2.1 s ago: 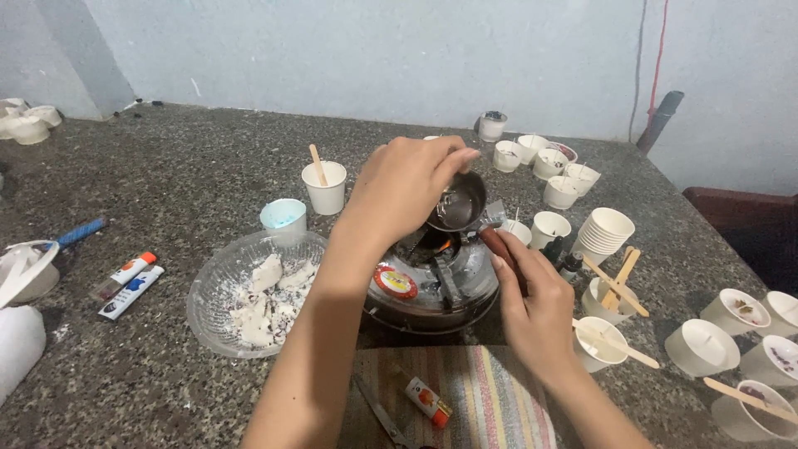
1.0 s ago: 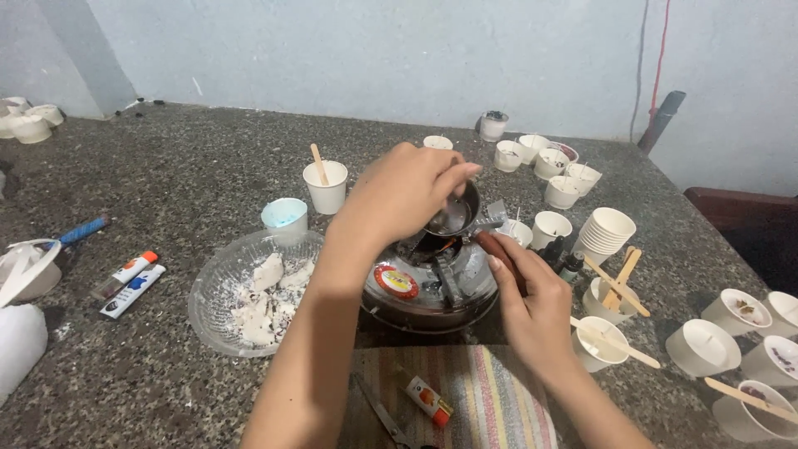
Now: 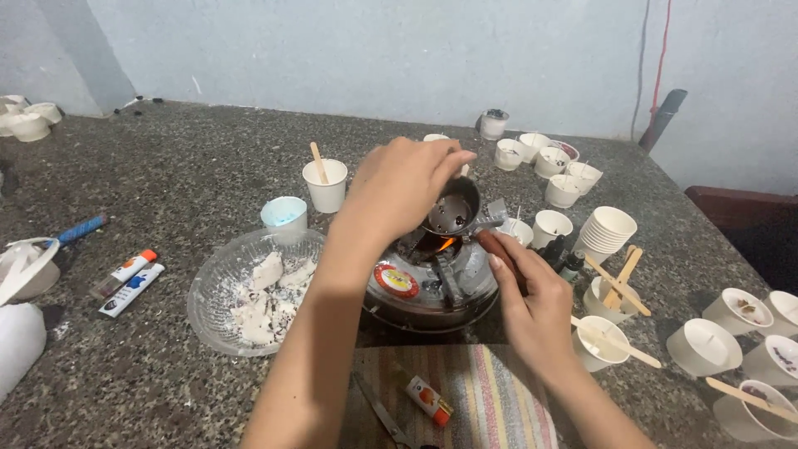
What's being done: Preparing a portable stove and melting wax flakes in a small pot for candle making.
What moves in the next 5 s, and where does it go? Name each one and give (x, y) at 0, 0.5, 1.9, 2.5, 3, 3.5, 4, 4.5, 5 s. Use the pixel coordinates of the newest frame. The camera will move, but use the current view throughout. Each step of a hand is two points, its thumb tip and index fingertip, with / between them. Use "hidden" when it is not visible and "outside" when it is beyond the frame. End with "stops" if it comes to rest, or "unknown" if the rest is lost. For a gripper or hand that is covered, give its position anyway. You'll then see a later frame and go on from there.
small steel pot with wooden handle: (450, 207) (453, 207) (451, 203) (446, 207) (442, 208) (440, 210) (439, 212) stops
metal spoon: (438, 205) (444, 203) (447, 178) (385, 155) (279, 214) (251, 227) (253, 277) (232, 272) (254, 278)
left hand: (465, 152)/(454, 178) (472, 160)/(467, 189) (465, 140)/(463, 168) (342, 90)/(363, 114) (266, 153)/(271, 189) (228, 179)/(242, 213) (249, 273)/(257, 268) (191, 238)/(220, 258) (196, 238)/(227, 263)

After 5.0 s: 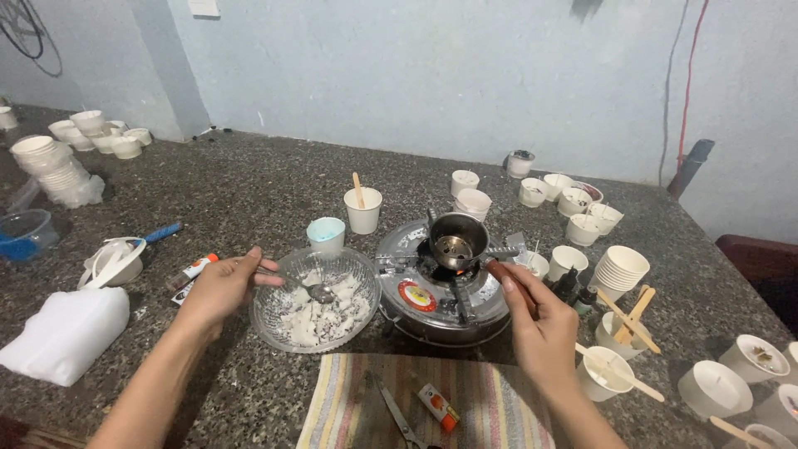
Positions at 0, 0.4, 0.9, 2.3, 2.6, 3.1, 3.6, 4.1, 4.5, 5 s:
small steel pot with wooden handle: (458, 242) (458, 241) (475, 238) (466, 241) (469, 236) (477, 242) (469, 248) (463, 246) (463, 250) (463, 253)
metal spoon: (299, 284) (321, 287) (312, 309) (377, 237) (443, 218) (472, 233) (463, 237) (454, 241) hidden hidden
small white wax lump: hidden hidden hidden (410, 233) (468, 242) (461, 248) (465, 257) (463, 251) (457, 252) (454, 257)
left hand: (259, 247)/(279, 270) (292, 264)/(312, 278) (280, 277)/(298, 305) (327, 219)/(352, 227) (428, 192)/(438, 203) (489, 190)/(478, 222) (497, 203)/(489, 232) (476, 198)/(465, 221) (482, 205)/(461, 240) (491, 208)/(471, 243)

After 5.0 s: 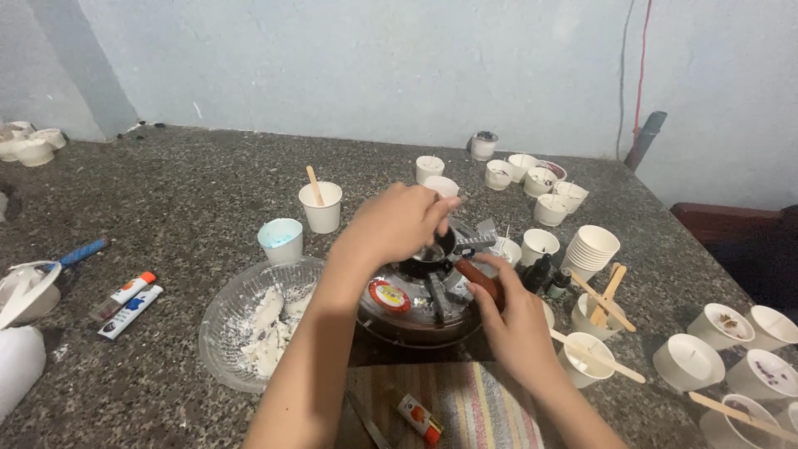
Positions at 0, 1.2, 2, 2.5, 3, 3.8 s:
small steel pot with wooden handle: (430, 248) (444, 231) stops
left hand: (457, 198)/(439, 238) (465, 188)/(458, 225) (448, 191)/(435, 230) (468, 185)/(461, 223) (443, 168)/(427, 196) (451, 169)/(445, 207)

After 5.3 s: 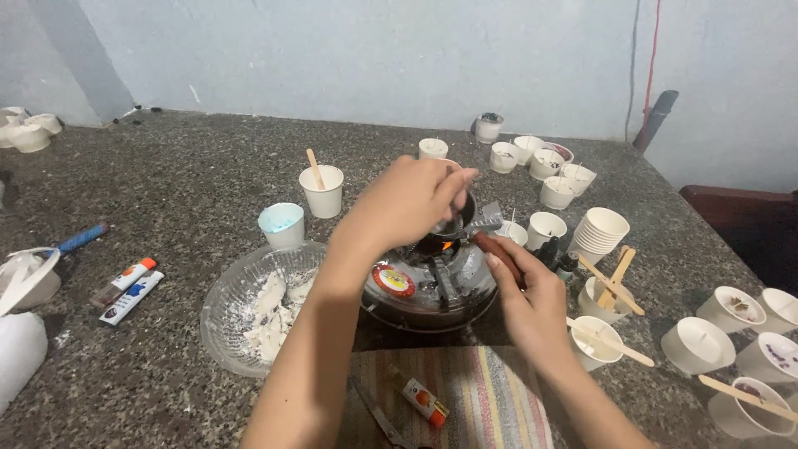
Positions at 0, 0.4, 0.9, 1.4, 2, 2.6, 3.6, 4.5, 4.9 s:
left hand: (467, 174)/(461, 212) (457, 165)/(450, 202) (447, 164)/(436, 197) (450, 163)/(445, 201) (459, 141)/(452, 181) (447, 131)/(450, 167) (465, 156)/(455, 189) (456, 137)/(455, 181) (441, 142)/(444, 173)

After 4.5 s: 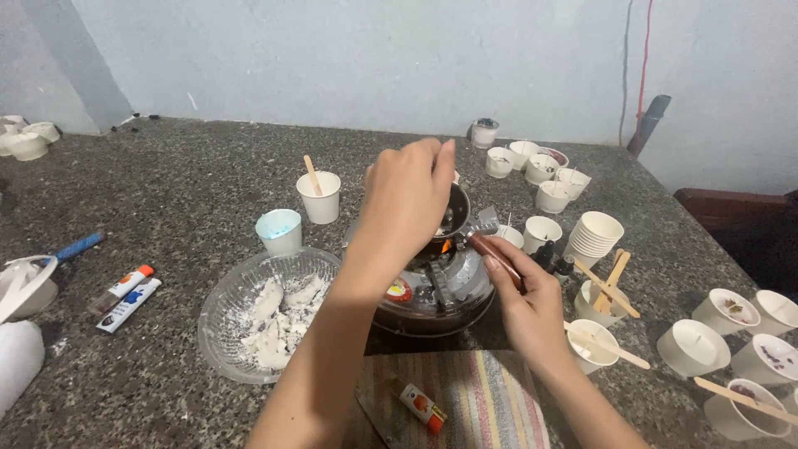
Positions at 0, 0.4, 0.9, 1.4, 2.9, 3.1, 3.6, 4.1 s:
small white wax lump: hidden (434, 229) (437, 225) (436, 228) (436, 226) (442, 222) (446, 226) (461, 220)
left hand: (450, 145)/(449, 187) (435, 149)/(438, 180) (439, 142)/(447, 173) (439, 138)/(448, 172) (451, 190)/(457, 189) (434, 190)/(437, 193) (433, 197)/(436, 203) (456, 185)/(435, 211)

